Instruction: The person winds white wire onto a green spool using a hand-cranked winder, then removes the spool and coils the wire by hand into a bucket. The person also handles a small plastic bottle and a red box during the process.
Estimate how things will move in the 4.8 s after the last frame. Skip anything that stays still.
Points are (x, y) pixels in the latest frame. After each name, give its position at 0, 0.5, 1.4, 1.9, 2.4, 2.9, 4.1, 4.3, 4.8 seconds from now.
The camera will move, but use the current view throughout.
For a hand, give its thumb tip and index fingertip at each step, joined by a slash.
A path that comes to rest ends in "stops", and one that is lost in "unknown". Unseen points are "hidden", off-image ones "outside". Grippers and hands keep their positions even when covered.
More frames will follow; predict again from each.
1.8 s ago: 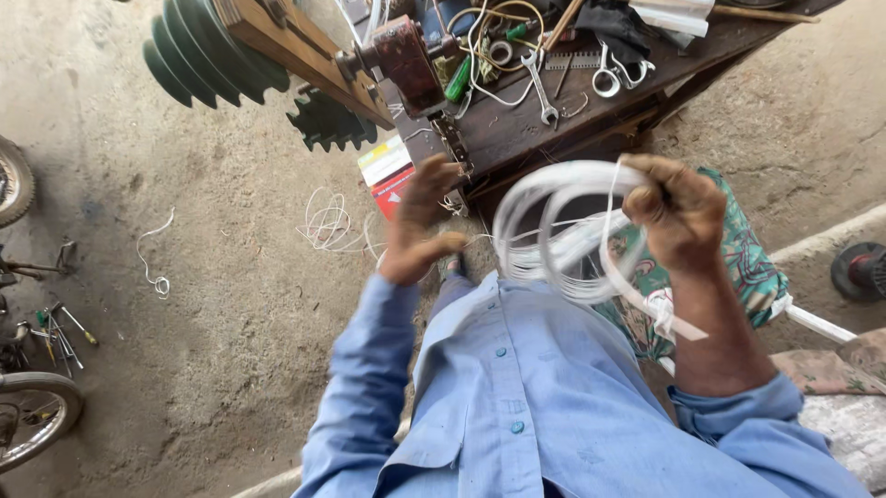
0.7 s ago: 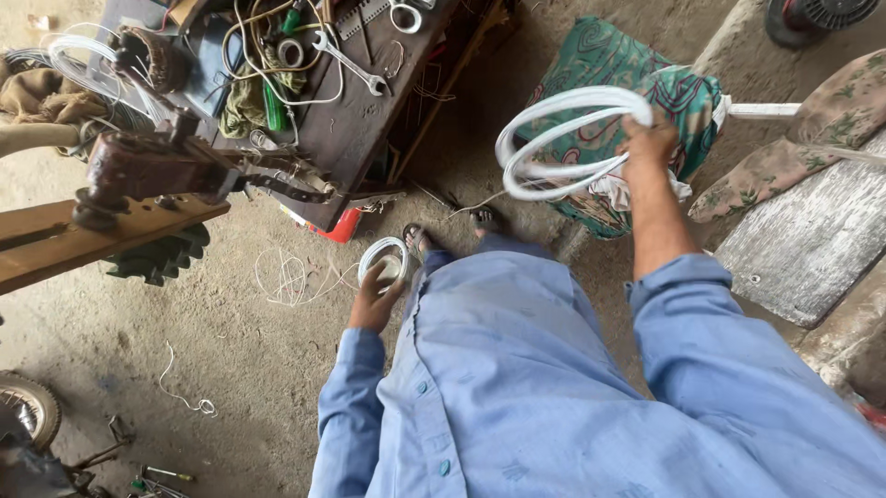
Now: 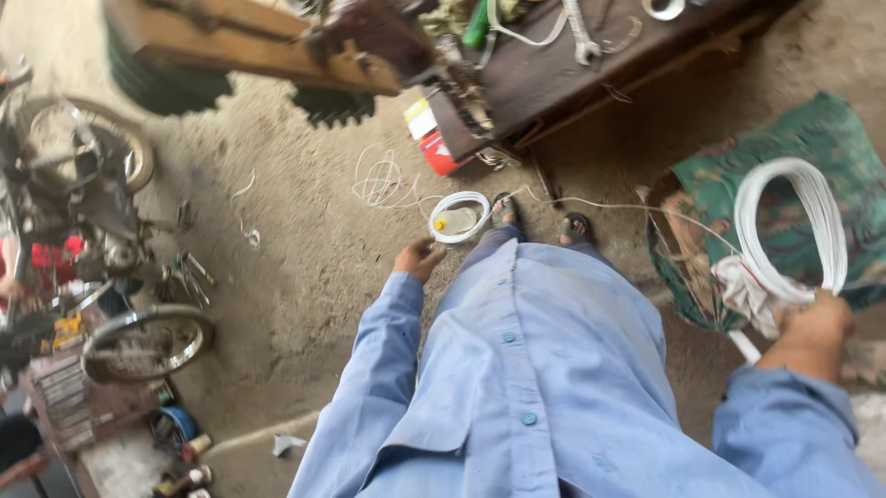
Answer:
steel open-ended wrench: (577, 28) (577, 28) (577, 28) (577, 28) (577, 28) (577, 28) (577, 28) (577, 28) (576, 1)
left hand: (446, 246)/(435, 234) (372, 135)/(316, 91) (369, 134)/(336, 81) (369, 139)/(352, 110) (369, 131)/(355, 106) (372, 123)/(359, 104) (370, 123)/(354, 101) (373, 135)/(344, 103) (383, 121)/(345, 90)
right hand: (827, 269)/(821, 276) (584, 200)/(586, 192) (390, 85)/(393, 66) (378, 82)/(384, 81) (417, 83)/(403, 81) (413, 78)/(418, 63) (424, 118)/(426, 101) (467, 139)/(468, 137) (575, 38)/(602, 17)

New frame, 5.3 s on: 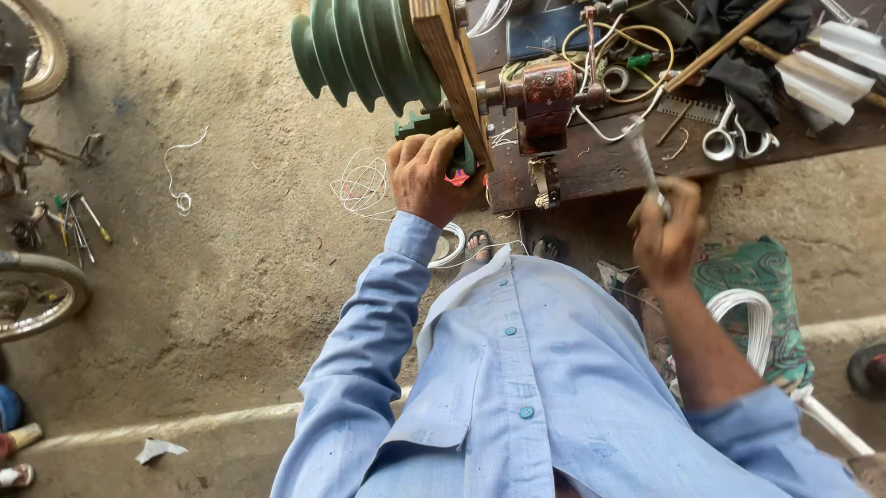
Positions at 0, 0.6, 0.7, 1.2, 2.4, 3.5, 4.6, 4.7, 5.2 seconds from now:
steel open-ended wrench: (647, 166) (498, 183) (496, 180) (498, 147) (499, 181) (504, 167) (499, 155) (501, 140) (542, 193)
left hand: (482, 170)/(461, 133) (482, 175)/(459, 166) (482, 176)/(460, 166) (479, 173)/(459, 159) stops
right hand: (648, 195)/(653, 186) (510, 220)/(504, 202) (505, 221)/(499, 200) (506, 152)/(510, 152) (501, 211)/(506, 209) (506, 197)/(514, 199) (494, 172)/(505, 170) (491, 151)/(504, 143) (565, 204)/(574, 200)

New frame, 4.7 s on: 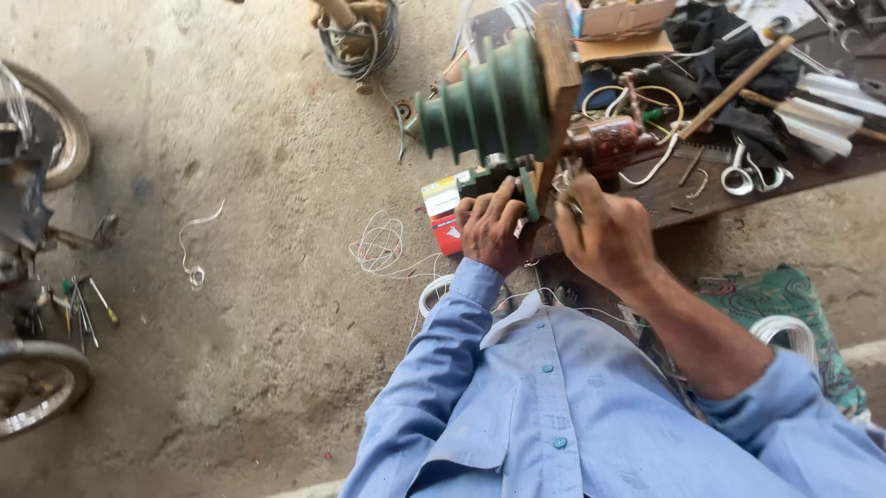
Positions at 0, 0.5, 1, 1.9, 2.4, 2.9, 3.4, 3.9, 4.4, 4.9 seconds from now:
large coil of white wire: (785, 346) (785, 346) (785, 346) (800, 382) (807, 373) (885, 255) outside (813, 134) (699, 151) (631, 122)
steel open-ended wrench: (568, 194) (612, 239) (690, 191) (681, 193) (681, 193) (681, 193) (681, 193) hidden hidden hidden
small green stepped spool: (494, 184) (498, 187) (489, 198) (461, 208) (480, 211) (498, 201) stops
left hand: (536, 221)/(523, 211) (542, 223)/(521, 211) (525, 222)/(504, 214) (492, 216)/(476, 209) (512, 220)/(493, 223) (538, 227)/(514, 217) (537, 218)/(512, 192) (685, 289)/(654, 198) (687, 264)/(692, 228) (666, 192)/(680, 156)
right hand: (560, 204)/(573, 196) (640, 247)/(649, 243) (678, 207)/(701, 189) (802, 421)/(797, 423) (821, 397)/(819, 400) (882, 269)/outside outside (747, 182)/(776, 97) (684, 143)/(693, 77) (652, 166)/(651, 35)

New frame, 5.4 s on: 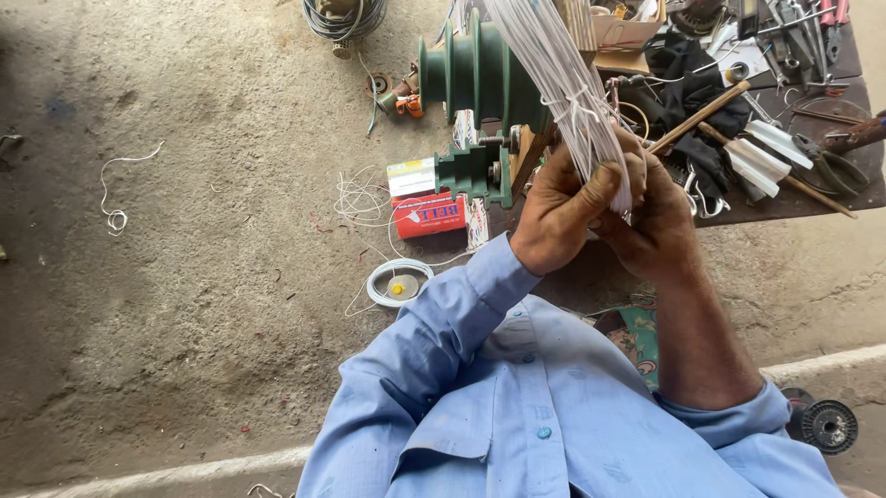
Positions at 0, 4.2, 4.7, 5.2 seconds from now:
large coil of white wire: (565, 90) hidden hidden (589, 20)
right hand: (590, 215)/(613, 132) (284, 322)/(292, 324) (292, 321)/(302, 324) (479, 243)/(491, 244)

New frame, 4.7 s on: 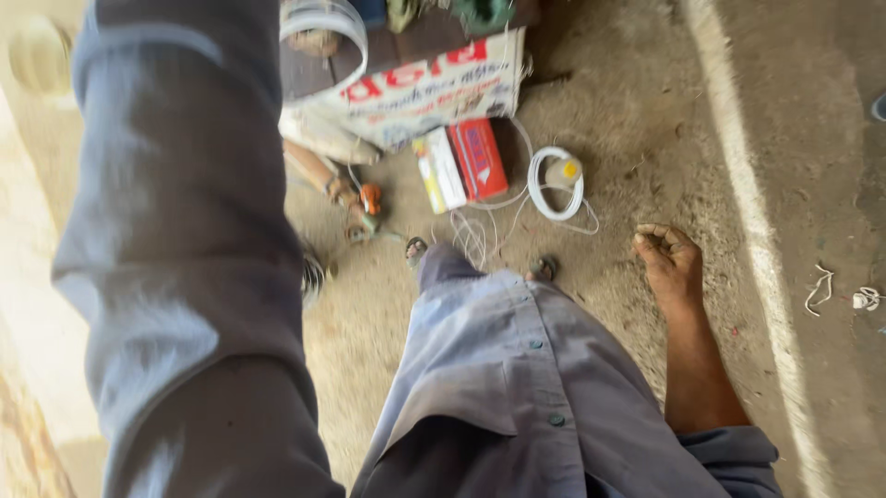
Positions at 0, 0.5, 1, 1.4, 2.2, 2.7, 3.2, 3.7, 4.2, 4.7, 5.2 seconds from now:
right hand: (636, 238)/(638, 229) outside outside outside outside outside outside outside outside outside outside

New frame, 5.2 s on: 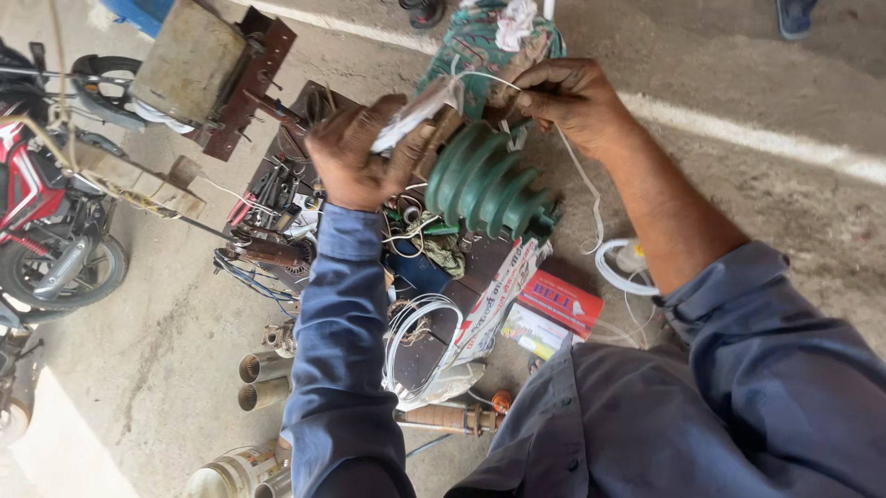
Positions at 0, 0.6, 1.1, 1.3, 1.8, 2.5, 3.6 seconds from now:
large coil of white wire: (415, 115) (411, 126) (403, 138) (400, 138) (416, 129) (421, 118) (423, 115)
left hand: (428, 126)/(401, 97) (422, 133)/(393, 109) (416, 137)/(400, 108) (427, 130)/(407, 112) (449, 120)/(420, 113) (451, 108)/(433, 88) (450, 107)/(434, 82)
right hand: (523, 100)/(518, 93) (554, 183)/(548, 175) (495, 250)/(493, 246) (466, 271)/(464, 265) (437, 279)/(441, 283) (573, 151)/(573, 153) unknown

